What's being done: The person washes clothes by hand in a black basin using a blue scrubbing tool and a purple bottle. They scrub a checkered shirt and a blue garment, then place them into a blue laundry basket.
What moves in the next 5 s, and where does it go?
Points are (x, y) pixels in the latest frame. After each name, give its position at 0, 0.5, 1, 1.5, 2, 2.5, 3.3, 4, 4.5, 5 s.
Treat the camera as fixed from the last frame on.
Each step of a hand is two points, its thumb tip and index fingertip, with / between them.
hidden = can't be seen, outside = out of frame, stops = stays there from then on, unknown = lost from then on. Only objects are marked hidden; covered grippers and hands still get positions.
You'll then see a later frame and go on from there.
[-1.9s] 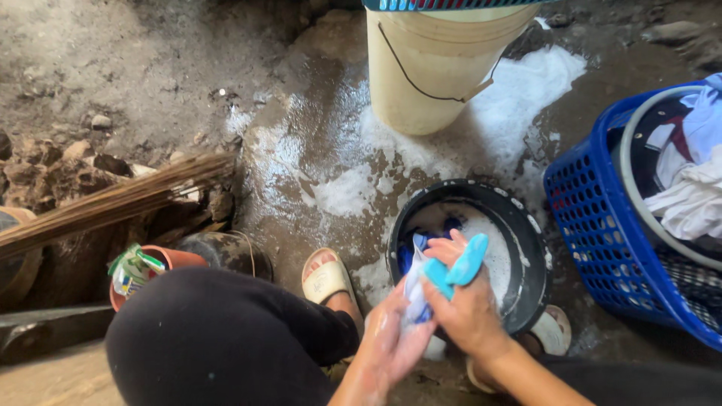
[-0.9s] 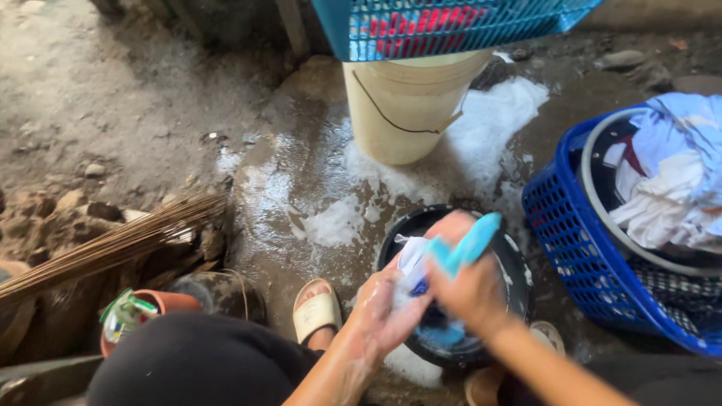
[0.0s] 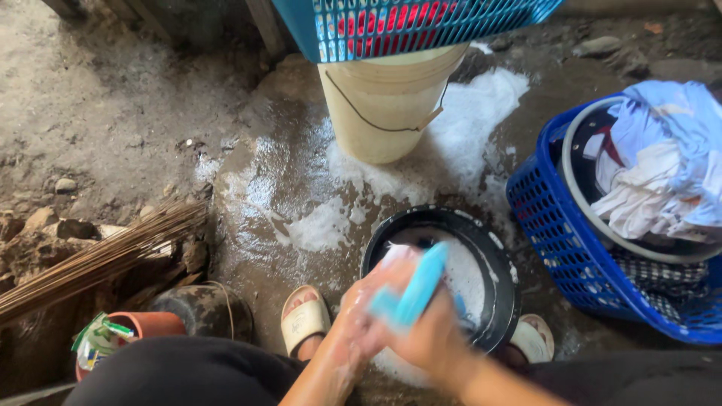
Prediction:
light blue scrub brush: (411, 292) (402, 303) (474, 227) (415, 274) (418, 284) (408, 299) (458, 278) (425, 292) (435, 293) (418, 321)
dark blue garment with white trim: (395, 259) (396, 264) (410, 274) (391, 255) (388, 267) (391, 267) (399, 280) (401, 279) (393, 280) (401, 277)
left hand: (391, 266)/(408, 248) (388, 265)/(404, 249) (389, 272)/(404, 248) (391, 267)/(408, 248) (388, 272)/(403, 255) (386, 270)/(405, 262) (374, 275)/(380, 254) (396, 298)/(408, 254) (376, 263)/(363, 260) (402, 307)/(408, 282)
right hand: (385, 305)/(400, 267) (380, 310)/(386, 286) (429, 243)/(436, 227) (390, 300)/(393, 268) (398, 300)/(402, 276) (383, 314)/(383, 293) (455, 315)/(433, 282) (427, 331)/(409, 309) (436, 334)/(411, 311) (428, 362)/(424, 340)

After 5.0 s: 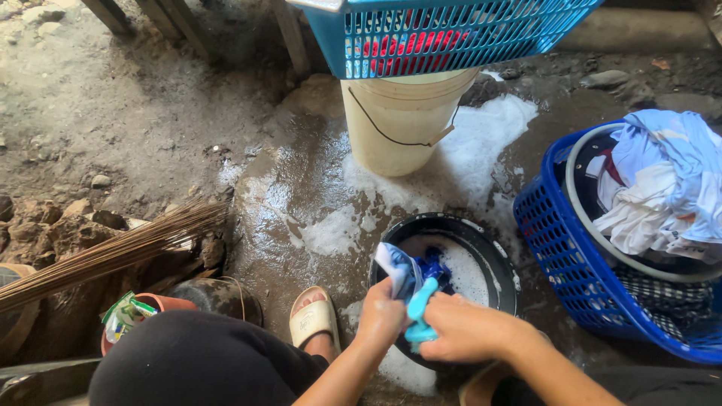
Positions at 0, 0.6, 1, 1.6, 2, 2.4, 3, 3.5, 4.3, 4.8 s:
light blue scrub brush: (421, 312) (507, 262) (510, 252) (509, 266) (431, 253) (460, 234) (468, 239) (440, 262) (453, 267) (453, 267)
dark blue garment with white trim: (406, 273) (431, 286) (420, 292) (429, 286) (396, 282) (415, 284) (420, 287) (382, 255) (419, 251) (411, 297)
left hand: (406, 303)/(413, 280) (382, 286)/(409, 262) (401, 272)/(420, 256) (403, 274)/(422, 252) (401, 263)/(417, 250) (401, 268)/(416, 247) (399, 265)/(416, 250) (350, 239)/(362, 216) (412, 243)/(416, 220) (398, 292)/(414, 287)
right hand: (428, 349)/(425, 331) (499, 294)/(494, 280) (497, 272)/(489, 263) (505, 289)/(479, 283) (409, 279)/(411, 252) (428, 248)/(433, 230) (438, 252)/(446, 238) (452, 275)/(449, 271) (402, 311)/(402, 302) (422, 252)/(420, 249)

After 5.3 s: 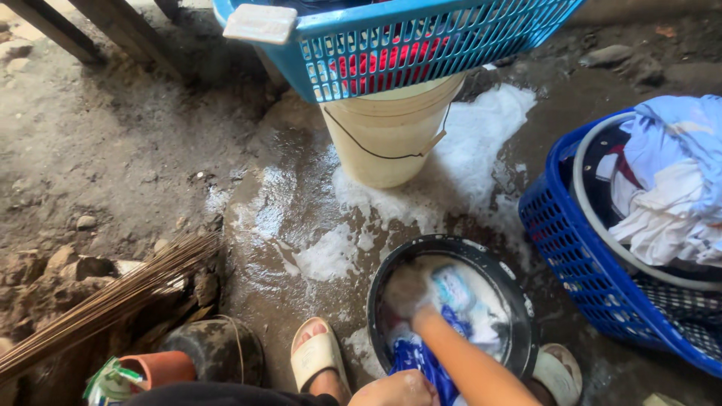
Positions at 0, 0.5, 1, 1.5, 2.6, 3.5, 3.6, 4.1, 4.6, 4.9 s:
dark blue garment with white trim: (426, 355) (430, 361) (399, 325) (418, 333) (417, 348) (423, 361) (425, 358) (430, 364) stops
purple bottle: hidden hidden outside outside (666, 308) (433, 380) (453, 356) (477, 351) (468, 355) (472, 360)
left hand: (402, 383)/outside (407, 344)/(426, 343) (359, 301)/(372, 279) (380, 316)/(396, 311) (382, 324)/(398, 303) (398, 342)/(420, 307) (398, 346)/(421, 308) (409, 346)/(433, 315) (410, 355)/(438, 319) (410, 354)/(437, 319)
right hand: (386, 307)/(391, 298) (404, 291)/(396, 283) (620, 292)/(619, 291) outside (683, 282)/(674, 244) (420, 373)/(422, 304) (454, 344)/(446, 290) (492, 302)/(478, 278) (480, 302)/(465, 286) (474, 305)/(466, 292)

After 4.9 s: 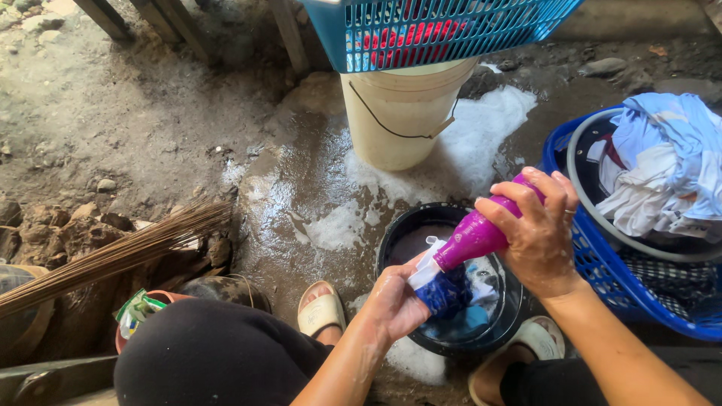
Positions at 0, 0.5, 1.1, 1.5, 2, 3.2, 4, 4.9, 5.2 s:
light blue scrub brush: (481, 272) (481, 272) (481, 272) (481, 272) hidden (430, 246) (464, 231) (465, 234) (459, 240)
dark blue garment with white trim: (440, 284) (454, 277) (429, 257) (416, 263) (417, 267) (421, 282) (433, 273) (434, 275) (427, 279)
purple bottle: (485, 228) (525, 181) (516, 230) (525, 255) stops
left hand: (425, 269)/(448, 246) (428, 260)/(454, 240) (403, 258)/(420, 233) (384, 251)/(395, 231) (393, 250)/(396, 228) (401, 251)/(418, 235) (411, 257)/(428, 241) stops
right hand: (483, 222)/(478, 206) (492, 214)/(511, 177) (495, 244)/(501, 231) (527, 250)/(524, 251) (433, 248)/(434, 237) (421, 270)/(427, 225) (435, 250)/(449, 217) (424, 254)/(441, 223) (433, 253)/(458, 220)

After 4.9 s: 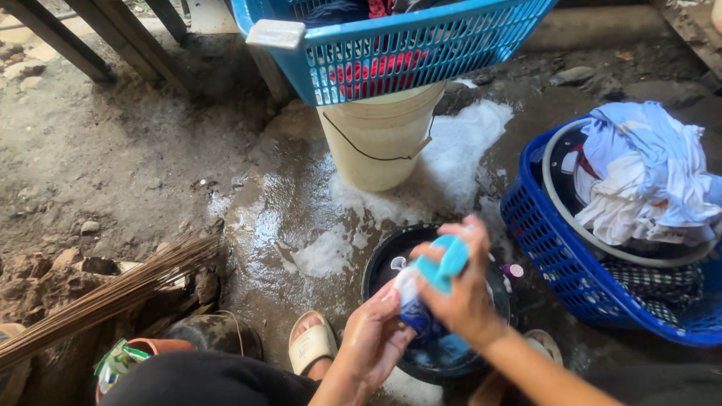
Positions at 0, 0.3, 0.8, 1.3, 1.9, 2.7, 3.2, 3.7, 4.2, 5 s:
light blue scrub brush: (441, 265) (436, 270) (432, 272) (421, 292) (467, 246) (446, 263) (392, 335) (427, 302) (421, 310) (399, 362)
dark blue garment with white trim: (415, 307) (407, 312) (406, 317) (397, 317) (415, 309) (407, 308) (392, 293) (392, 317) (391, 325) (405, 314)
left hand: (396, 291)/(415, 271) (389, 294)/(410, 274) (387, 307)/(409, 283) (385, 304)/(406, 281) (384, 301)/(403, 283) (383, 298)/(404, 282) (379, 303)/(399, 287) (375, 300)/(389, 285) (375, 306)/(391, 308) (385, 335)/(380, 335)
right hand: (402, 288)/(415, 256) (411, 286)/(433, 251) (389, 304)/(398, 277) (397, 316)/(402, 288) (432, 257)/(452, 227) (419, 268)/(439, 246) (379, 342)/(384, 308) (425, 335)/(403, 301) (421, 346)/(410, 315) (403, 399)/(406, 368)

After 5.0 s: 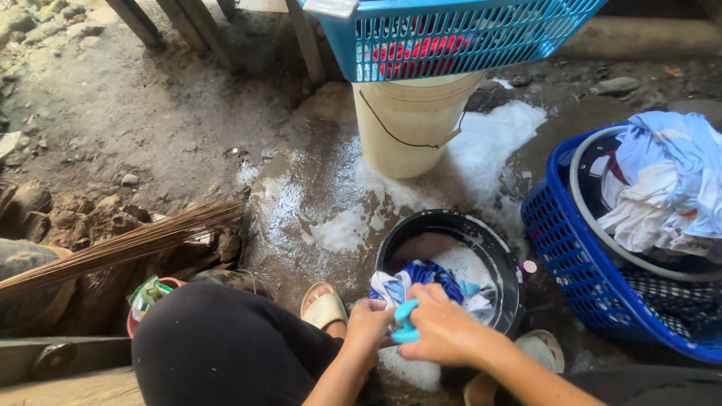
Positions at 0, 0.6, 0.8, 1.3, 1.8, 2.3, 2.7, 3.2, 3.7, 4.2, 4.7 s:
light blue scrub brush: (406, 323) (462, 294) (532, 252) (452, 335) (477, 246) (455, 263) (453, 251) (445, 250) (420, 257) (432, 252) (448, 241)
dark blue garment with white trim: (415, 284) (431, 262) (454, 255) (436, 275) (426, 282) (406, 276) (409, 274) (406, 282) (397, 286) (404, 276) (415, 277)
left hand: (393, 304)/(389, 305) (425, 215)/(433, 219) (432, 222)/(432, 211) (378, 227)/(380, 218) (392, 286)/(414, 272) (385, 275)/(403, 258) (393, 272)/(414, 255) (393, 279)/(402, 253) (400, 266)/(417, 240) (406, 271)/(423, 243) (405, 273)/(422, 241)
right hand: (406, 355)/(411, 331) (462, 328)/(475, 292) (513, 286)/(534, 263) (462, 355)/(479, 329) (472, 221)/(466, 236) (438, 257)/(450, 267) (449, 234)/(442, 243) (427, 254)/(437, 239) (408, 263)/(430, 233) (412, 260)/(421, 233) (414, 257)/(425, 234)

